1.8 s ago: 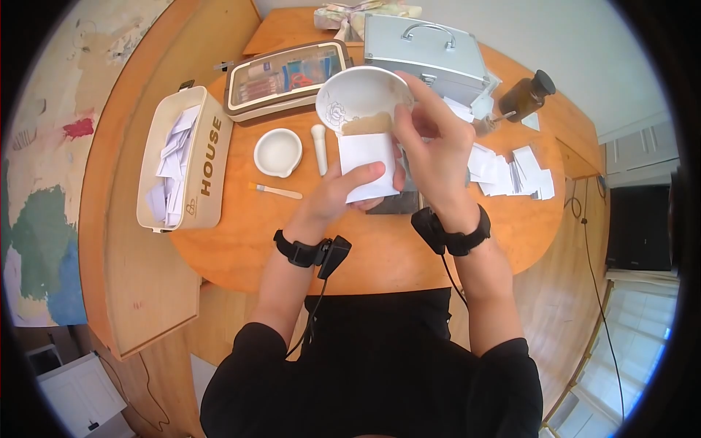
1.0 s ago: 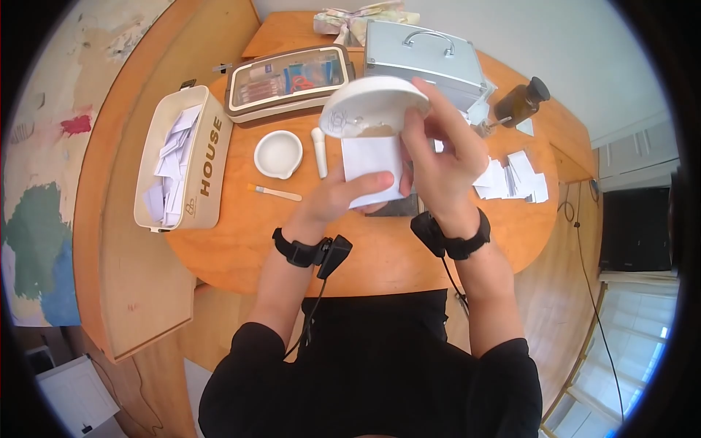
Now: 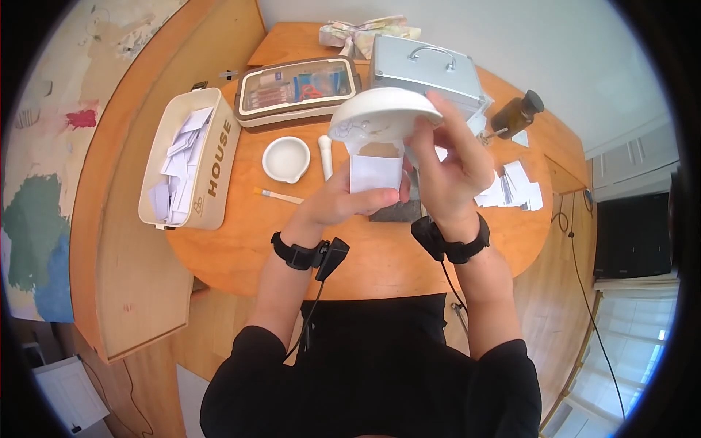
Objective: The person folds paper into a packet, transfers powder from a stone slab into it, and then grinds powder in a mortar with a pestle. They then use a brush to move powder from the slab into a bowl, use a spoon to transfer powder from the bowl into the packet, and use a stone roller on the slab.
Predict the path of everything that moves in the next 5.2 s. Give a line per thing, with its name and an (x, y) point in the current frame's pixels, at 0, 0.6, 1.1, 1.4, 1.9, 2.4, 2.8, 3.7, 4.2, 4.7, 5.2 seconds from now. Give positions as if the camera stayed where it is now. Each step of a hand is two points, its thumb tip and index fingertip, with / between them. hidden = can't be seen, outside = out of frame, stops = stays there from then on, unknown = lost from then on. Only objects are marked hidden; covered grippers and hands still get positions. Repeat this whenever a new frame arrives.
white floral bowl: (383, 116) (384, 118) (384, 114) (355, 180) (334, 210) (343, 186) (339, 166) (308, 216) (271, 217) (268, 207) (301, 188)
white paper packet: (376, 175) (373, 172) (342, 185) (285, 224) (290, 249) (302, 229) (332, 219) (312, 253) (280, 249) (277, 241) (306, 228)
small wooden-handled brush: (278, 196) (278, 196) (278, 196) (278, 196) (278, 196) (278, 196) (278, 196) (278, 196) (278, 196) (310, 192) (371, 187)
left hand: (396, 193)/(407, 161) (394, 191)/(404, 158) (363, 211)/(367, 180) (308, 237)/(305, 213) (312, 260)/(309, 246) (321, 239)/(316, 221) (310, 203)/(351, 195) (264, 223)/(327, 218) (235, 228)/(288, 215) (233, 218)/(287, 205) (260, 198)/(317, 187)
right hand: (424, 123)/(429, 91) (417, 126)/(430, 95) (412, 131)/(417, 99) (381, 187)/(380, 163) (354, 216)/(357, 198) (365, 198)/(369, 173) (367, 173)/(368, 146) (340, 220)/(332, 194) (311, 202)/(311, 195) (312, 208)/(318, 203) (412, 214)/(423, 206)

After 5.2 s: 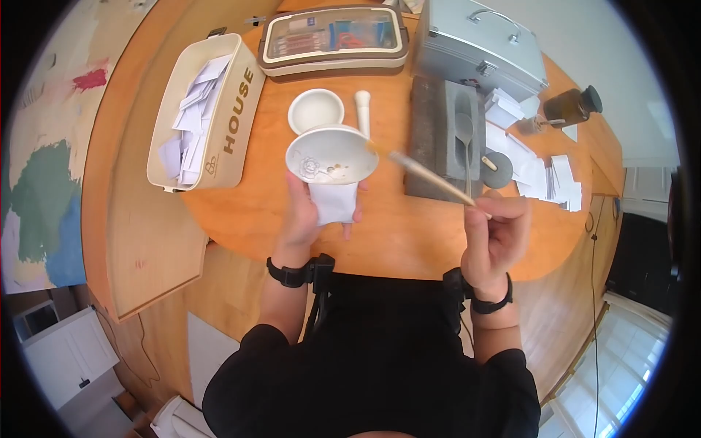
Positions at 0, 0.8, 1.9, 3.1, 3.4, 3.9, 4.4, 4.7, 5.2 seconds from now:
white floral bowl: (332, 154) (427, 149) (438, 143) (437, 148) (437, 151) stops
white paper packet: (334, 203) (414, 198) (427, 188) (424, 193) (422, 195) stops
small wooden-handled brush: (422, 172) (481, 191) (499, 183) (492, 182) (496, 188) (491, 188) (495, 187) (477, 181) (473, 187)
left hand: (281, 165)/(351, 154) (374, 146)/(435, 154) (383, 135)/(441, 134) (383, 139)/(437, 133) (383, 140)/(437, 136) (381, 145)/(437, 138) (389, 150)/(430, 127) (380, 148)/(431, 132) (376, 144)/(428, 133)
right hand: (464, 212)/(479, 205) (490, 207)/(487, 190) (506, 196)/(505, 185) (504, 199)/(497, 188) (503, 201)/(496, 190) (502, 206)/(495, 194) (501, 205)/(494, 192) (492, 210)/(486, 190) (488, 216)/(484, 198)

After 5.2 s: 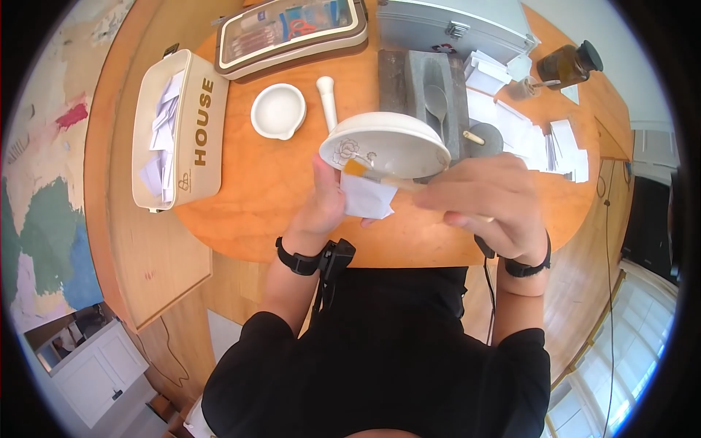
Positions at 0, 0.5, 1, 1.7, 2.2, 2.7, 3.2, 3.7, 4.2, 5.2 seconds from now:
white floral bowl: (384, 145) (382, 142) (381, 141) (371, 128) (357, 109) (355, 113) (361, 128) (362, 128) (364, 132) (240, 174)
white paper packet: (368, 197) (367, 194) (366, 193) (360, 184) (355, 171) (352, 175) (353, 182) (353, 182) (353, 185) (258, 210)
small wooden-handled brush: (414, 188) (434, 182) (441, 173) (445, 173) (427, 142) (415, 156) (426, 162) (418, 159) (424, 167) (338, 135)
left hand: (301, 150)/(380, 117) (301, 146)/(384, 121) (299, 145)/(382, 119) (297, 136)/(379, 113) (293, 127)/(370, 113) (285, 133)/(364, 114) (286, 139)/(368, 113) (284, 143)/(370, 116) (289, 146)/(373, 119) (201, 200)/(260, 166)
right hand: (442, 220)/(435, 198) (456, 204)/(446, 187) (461, 188)/(448, 178) (460, 190)/(456, 175) (441, 174)/(433, 149) (447, 171)/(434, 153) (463, 159)/(441, 152) (444, 177)/(427, 168) (457, 169)/(437, 162) (326, 172)/(329, 139)

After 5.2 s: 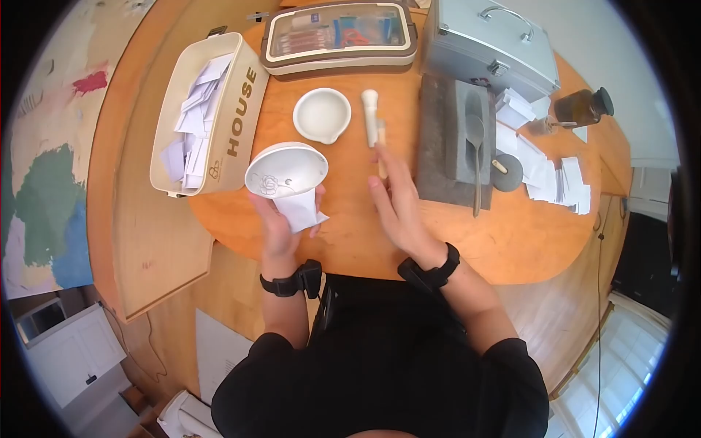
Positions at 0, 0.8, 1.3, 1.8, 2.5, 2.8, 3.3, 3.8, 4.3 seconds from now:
white floral bowl: (286, 170) (332, 174) (354, 150) (345, 172) stops
white paper packet: (299, 209) (327, 217) (299, 218) (302, 210) (429, 233) (469, 235) (477, 219) (471, 222) (462, 214)
small wooden-handled brush: (381, 148) (390, 125) stops
left hand: (240, 190)/(304, 166) (275, 184)/(343, 170) (329, 236)/(321, 202) (332, 217)/(328, 186) (442, 270)/(443, 238) (470, 264)/(477, 235) (485, 236)/(491, 216) (461, 202)/(469, 208) (454, 193)/(453, 198)
right hand: (372, 181)/(378, 150) (363, 183)/(353, 160) (372, 168)/(365, 164) (362, 188)/(362, 176) (462, 239)/(463, 236) (500, 231)/(503, 234) (507, 216)/(511, 220) (495, 215)/(494, 207) (484, 208)/(481, 195)

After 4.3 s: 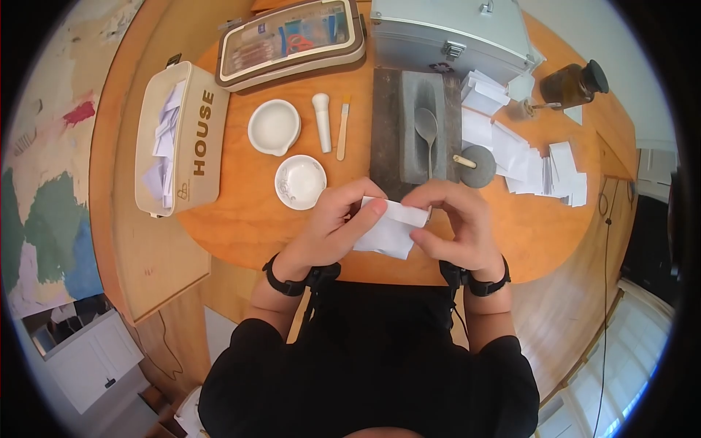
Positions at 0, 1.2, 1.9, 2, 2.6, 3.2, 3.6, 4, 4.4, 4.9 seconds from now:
white paper packet: (391, 228) (417, 254) (353, 226) (354, 219) (360, 222) (370, 223) (369, 224) (358, 218) stops
white paper packet: hidden hidden hidden hidden (530, 157) (539, 173) (526, 162) (536, 166) (541, 172) (531, 210)
left hand: (381, 205)/(386, 209) (382, 247)/(386, 245) (328, 222)/(327, 223) (327, 215)/(329, 216) (334, 219)/(334, 220) (342, 216)/(341, 216) (341, 219)/(342, 220) (331, 217)/(332, 218) (328, 215)/(329, 215) (324, 215)/(327, 214)
right hand: (418, 220)/(409, 207) (464, 241)/(470, 237) (523, 159)/(512, 143) (527, 168)/(519, 151) (520, 170)/(524, 143) (529, 181)/(534, 161) (513, 162)/(520, 135) (529, 156)/(534, 140) (537, 155)/(537, 148) (526, 198)/(524, 191)

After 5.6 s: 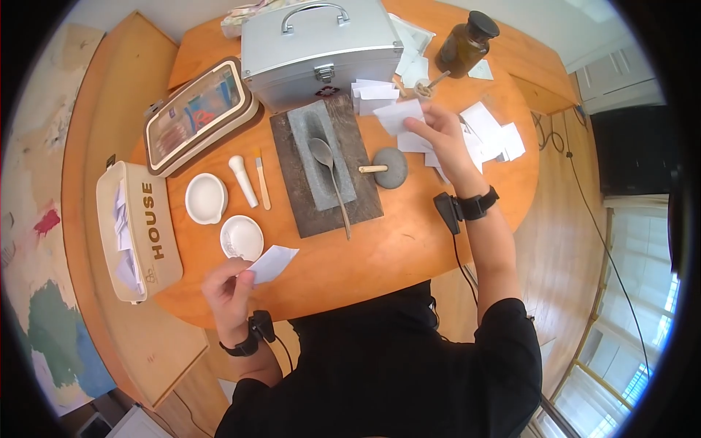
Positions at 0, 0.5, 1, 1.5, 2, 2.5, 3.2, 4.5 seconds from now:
white paper packet: (272, 264) (271, 263) (271, 258) (269, 259) (268, 259) (268, 260) (283, 263) (391, 117)
white paper packet: (399, 116) (379, 112) stops
white paper packet: (413, 141) (413, 141) (413, 133) (423, 126) (452, 139) (453, 141) (456, 160) hidden
left hand: (249, 270)/(250, 269) (247, 269)/(249, 268) (246, 264)/(248, 263) (244, 264)/(247, 264) (245, 264)/(247, 264) (245, 266)/(247, 264) (264, 270)/(262, 267) (230, 251)/(234, 273)
right hand: (409, 118)/(405, 112) (392, 116)/(397, 106) (419, 150)/(414, 113) (433, 127)/(438, 115) (449, 141)/(452, 131) (446, 156)/(444, 136) (439, 181)/(436, 155) (429, 127)/(434, 121)

